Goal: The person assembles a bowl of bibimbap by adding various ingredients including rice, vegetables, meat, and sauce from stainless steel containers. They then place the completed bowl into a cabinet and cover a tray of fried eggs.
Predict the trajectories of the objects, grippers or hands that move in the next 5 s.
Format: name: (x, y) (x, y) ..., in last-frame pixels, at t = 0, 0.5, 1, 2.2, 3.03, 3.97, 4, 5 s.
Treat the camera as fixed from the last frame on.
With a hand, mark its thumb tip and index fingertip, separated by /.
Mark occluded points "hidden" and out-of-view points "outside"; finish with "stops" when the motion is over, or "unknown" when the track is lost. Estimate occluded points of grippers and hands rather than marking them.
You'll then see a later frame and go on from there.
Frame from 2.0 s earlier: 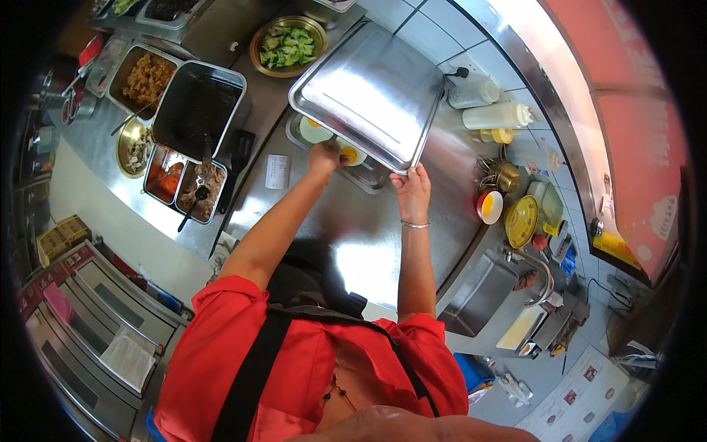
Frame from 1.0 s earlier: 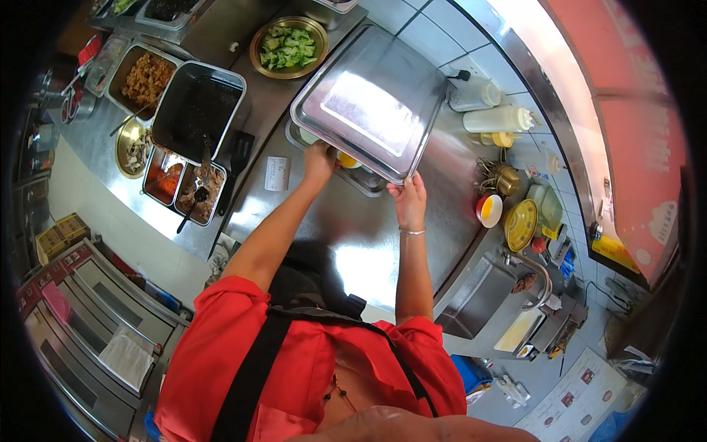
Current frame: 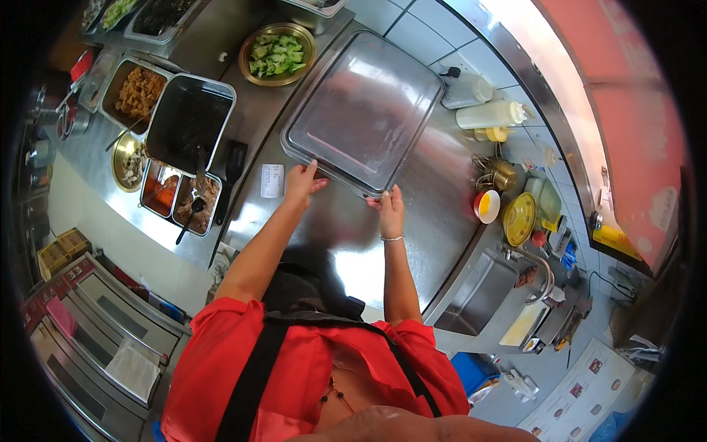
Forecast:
stainless steel tray lid: (365, 112) (364, 112) (360, 100) (359, 102) (362, 97) stops
left hand: (314, 161)/(317, 167) (314, 165)/(315, 168) (309, 152)/(310, 153) (277, 234)/(291, 240) (271, 239)/(278, 240) stops
right hand: (385, 192)/(382, 188) (392, 201)/(397, 195) (383, 178)/(389, 170) (334, 187)/(339, 181) (337, 151)/(335, 152) (335, 151)/(330, 156) (335, 150)/(330, 156) (317, 176)/(313, 178)

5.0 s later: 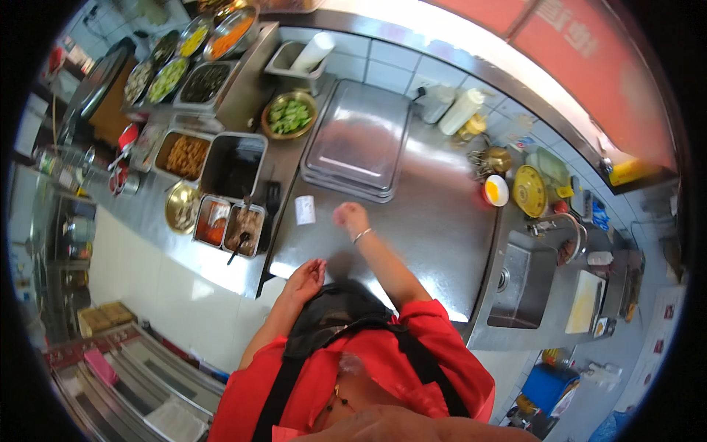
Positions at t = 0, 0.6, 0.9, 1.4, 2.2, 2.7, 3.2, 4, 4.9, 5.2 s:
left hand: (309, 260)/(316, 261) (321, 254)/(336, 257) (329, 256)/(334, 254) (327, 261)/(333, 265) (339, 265)/(336, 260) (320, 277)/(306, 276) (327, 283)/(336, 278) (332, 296)/(338, 293) (335, 296)/(338, 286) (334, 292)/(339, 284)
right hand: (340, 206)/(338, 209) (328, 255)/(327, 255) (323, 274)/(318, 265) (316, 284)/(318, 285) (402, 292)/(407, 282) (474, 294)/(495, 287) (477, 283)/(495, 278) (483, 283)/(501, 276) stops

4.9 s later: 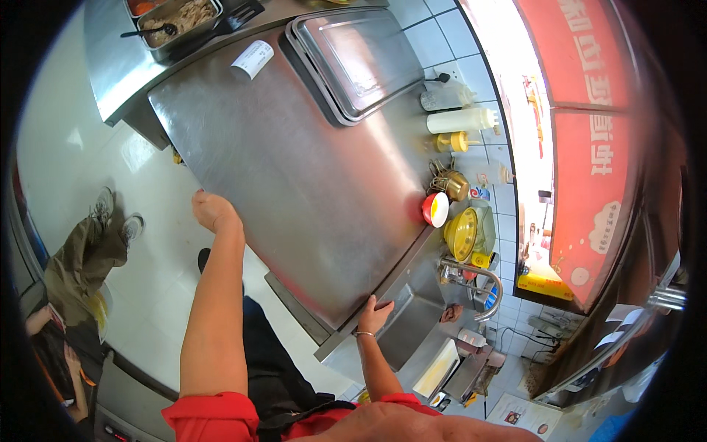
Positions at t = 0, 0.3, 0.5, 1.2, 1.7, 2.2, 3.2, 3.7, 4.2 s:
left hand: (197, 197)/(206, 189) (199, 190)/(211, 187) (199, 188)/(211, 182) (194, 185)/(206, 179) (183, 158)/(190, 152) (174, 156)/(181, 152) (173, 152)/(180, 146) (182, 154)/(189, 147) (179, 154)/(186, 146)

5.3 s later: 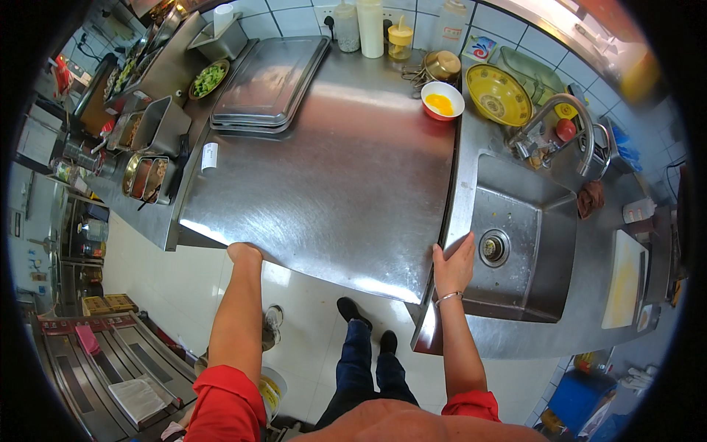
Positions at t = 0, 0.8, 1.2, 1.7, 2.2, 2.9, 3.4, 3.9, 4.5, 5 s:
left hand: (236, 240)/(243, 232) (237, 238)/(242, 230) (236, 239)/(242, 231) (236, 240)/(243, 232) (237, 240)/(243, 232) (238, 240)/(244, 233) (238, 240)/(244, 233) (237, 240)/(243, 233) (228, 240)/(236, 239) (225, 241)/(234, 243)

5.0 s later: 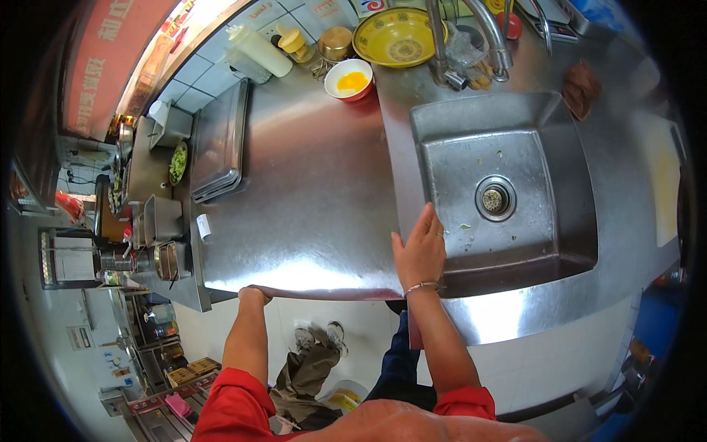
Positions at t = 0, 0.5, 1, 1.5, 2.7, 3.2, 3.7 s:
left hand: (246, 288)/(257, 286) (255, 287)/(263, 281) (263, 288)/(272, 283) (264, 289)/(274, 285) (281, 278)/(280, 281) stops
right hand: (399, 234)/(433, 205) (404, 233)/(436, 205) (413, 227)/(442, 203) (413, 225)/(446, 202) (408, 223)/(437, 207) stops

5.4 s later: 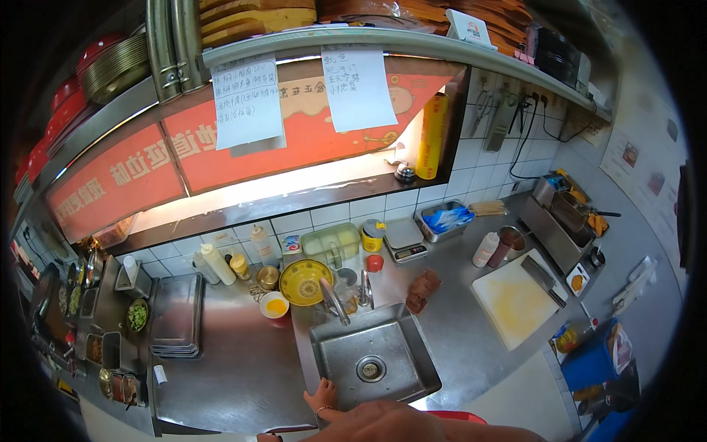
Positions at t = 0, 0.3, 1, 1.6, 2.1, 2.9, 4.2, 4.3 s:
left hand: (274, 394)/(281, 390) (274, 395)/(281, 392) (276, 405)/(282, 401) (275, 414)/(281, 410) (271, 432)/(277, 428) outside outside outside

